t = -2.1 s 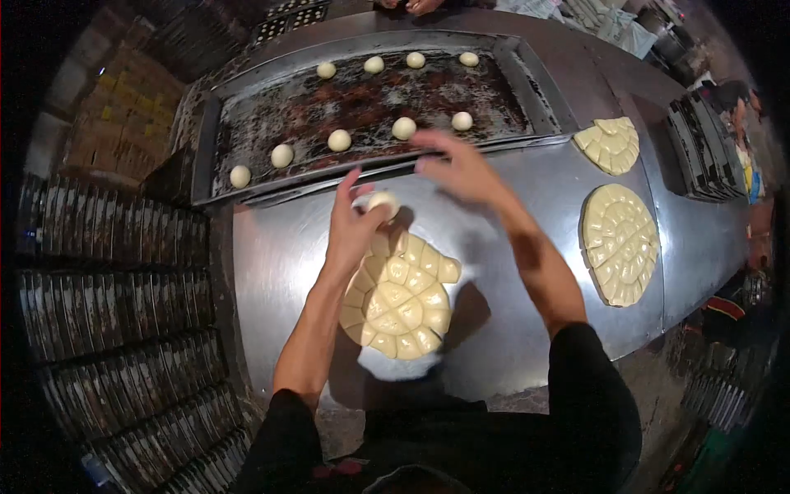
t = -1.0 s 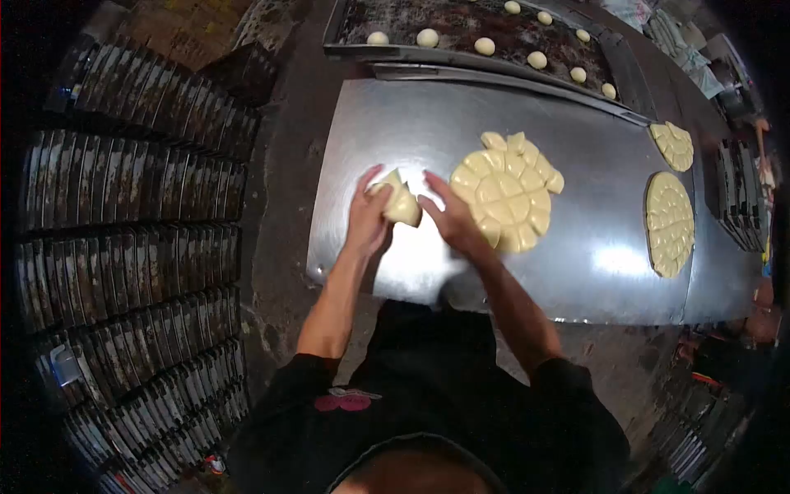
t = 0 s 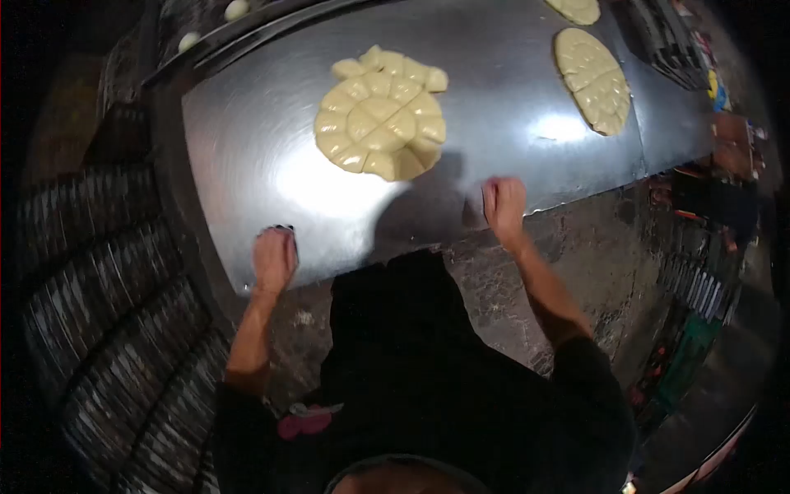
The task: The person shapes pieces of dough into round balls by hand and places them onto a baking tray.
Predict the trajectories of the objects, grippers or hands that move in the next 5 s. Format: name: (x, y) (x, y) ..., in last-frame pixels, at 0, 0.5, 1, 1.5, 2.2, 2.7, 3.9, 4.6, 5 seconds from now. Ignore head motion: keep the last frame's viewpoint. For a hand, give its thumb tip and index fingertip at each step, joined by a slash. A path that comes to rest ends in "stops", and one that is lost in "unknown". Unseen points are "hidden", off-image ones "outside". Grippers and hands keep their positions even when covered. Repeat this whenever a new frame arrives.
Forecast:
dough piece: hidden hidden hidden hidden (283, 220) (213, 128) hidden hidden hidden
dough piece: hidden hidden hidden hidden (468, 191) outside hidden hidden hidden
left hand: (299, 233)/(296, 229) (291, 181)/(284, 173) (303, 198)/(301, 192) (259, 214)/(260, 209) (288, 238)/(270, 210) (204, 126)/(200, 116) (253, 228)/(252, 214) (256, 248)/(253, 243) (247, 232)/(245, 225)
right hand: (475, 173)/(481, 173) (479, 127)/(485, 130) (463, 158)/(466, 159) (487, 176)/(491, 173) (459, 185)/(458, 171) (215, 1)/outside (343, 186)/(340, 172) (332, 221)/(327, 221) (319, 207)/(318, 200)

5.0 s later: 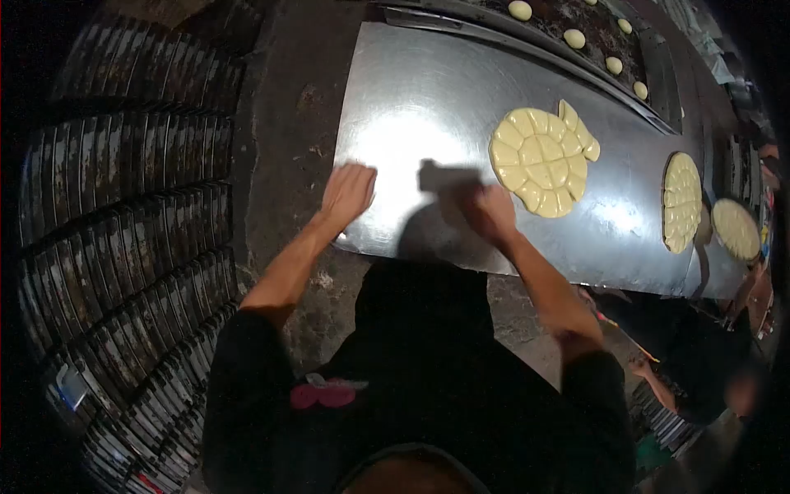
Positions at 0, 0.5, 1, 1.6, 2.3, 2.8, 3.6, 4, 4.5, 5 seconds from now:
dough piece: hidden hidden hidden hidden hidden (416, 153) outside hidden hidden hidden
dough piece: hidden hidden hidden hidden hidden (581, 15) (607, 24) hidden hidden hidden
dough piece: hidden hidden hidden hidden hidden hidden (582, 111) (579, 122) (472, 101) (477, 143)
dough piece: hidden hidden hidden hidden hidden hidden hidden hidden (619, 138) (604, 182)
dough piece: hidden hidden hidden hidden hidden hidden hidden hidden (600, 132) (585, 176)
left hand: (377, 183)/(377, 175) (417, 158)/(416, 151) (413, 198)/(415, 191) (408, 169)/(410, 159) (409, 168)/(405, 161) (424, 165)/(423, 150) (545, 42)/(542, 34) (573, 124)/(580, 103) (474, 93)/(470, 89) (472, 133)/(473, 127)
right hand: (463, 199)/(463, 192) (449, 164)/(457, 170) (446, 212)/(451, 210) (460, 191)/(462, 190) (454, 202)/(462, 190) (576, 20)/(582, 9) (597, 149)/(595, 141) (578, 135)/(580, 116) (620, 135)/(624, 134) (600, 186)/(599, 178)

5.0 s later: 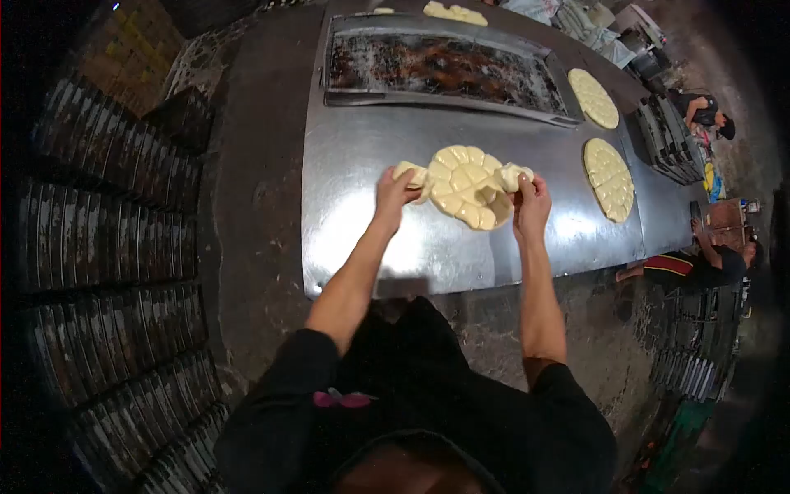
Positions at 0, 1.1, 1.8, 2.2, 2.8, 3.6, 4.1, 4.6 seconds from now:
dough piece: (411, 178) hidden hidden hidden hidden hidden (355, 186) (365, 87)
dough piece: (520, 177) hidden hidden hidden hidden hidden (412, 74) (407, 82)
dough piece: (504, 179) (415, 191) stops
left hand: (407, 173)/(407, 171) (369, 247)/(372, 237) (376, 233)/(373, 221) (376, 230)/(376, 220) (341, 231)/(342, 226) (353, 210)/(343, 196) (363, 187)/(360, 178) (402, 106)/(397, 103)
right hand: (517, 180)/(515, 176) (398, 247)/(399, 243) (393, 225)/(399, 221) (395, 226)/(404, 227) (422, 241)/(426, 237) (404, 236)/(409, 225) (407, 80)/(410, 68) (482, 168)/(484, 158)

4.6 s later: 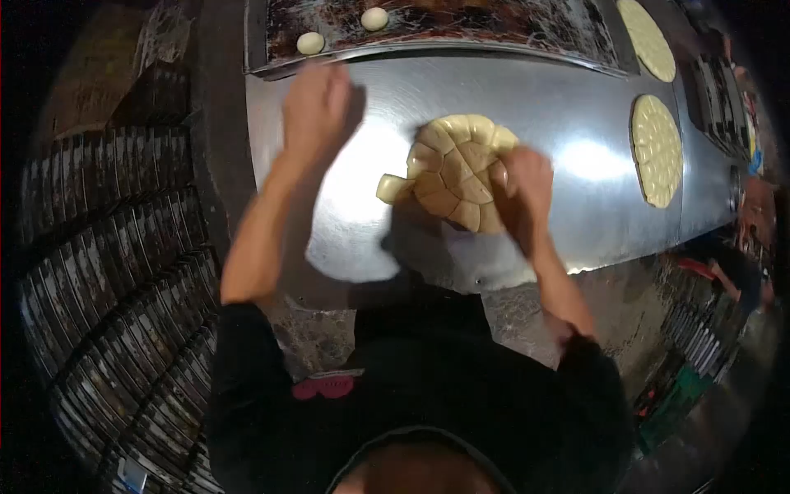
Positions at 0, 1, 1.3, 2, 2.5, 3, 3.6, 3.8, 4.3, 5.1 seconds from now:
dough piece: (394, 189) hidden hidden hidden hidden hidden hidden hidden (458, 7) (440, 18)
left hand: (352, 81)/(346, 73) (321, 233)/(316, 220) (320, 246)/(316, 238) (325, 265)/(324, 255) (327, 228)/(325, 218) (345, 249)/(351, 238) (322, 209)/(316, 198) (347, 263)/(349, 238) (459, 14)/outside (392, 102)/(374, 104)
right hand: (485, 167)/(489, 152) (380, 233)/(382, 229) (401, 242)/(401, 232) (416, 263)/(415, 249) (388, 226)/(396, 219) (385, 263)/(382, 257) (398, 238)/(397, 234) (412, 271)/(405, 254) (497, 25)/(501, 8) (451, 210)/(454, 194)

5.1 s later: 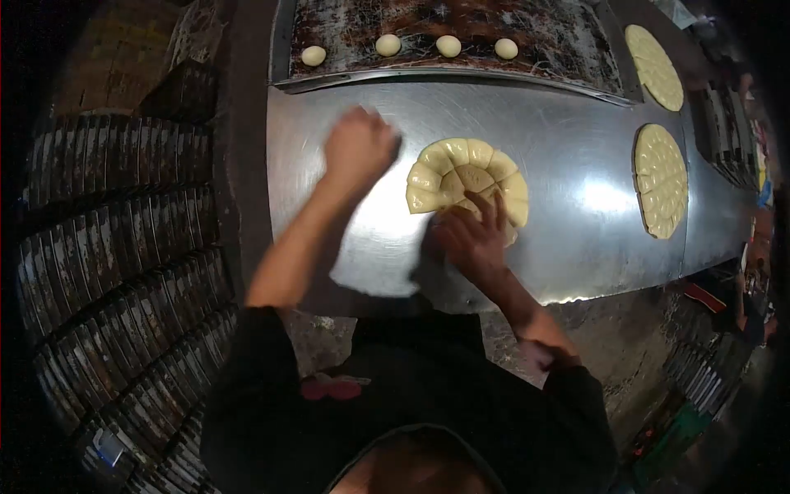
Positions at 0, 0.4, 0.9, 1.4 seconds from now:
dough piece: (423, 200) (351, 217) hidden hidden
left hand: (393, 123)/(378, 123) (348, 212)/(342, 212) (319, 247)/(311, 241) (344, 225)/(342, 210)
right hand: (443, 227)/(446, 212) (426, 284)/(418, 280) (414, 261)/(415, 252) (376, 233)/(384, 232)

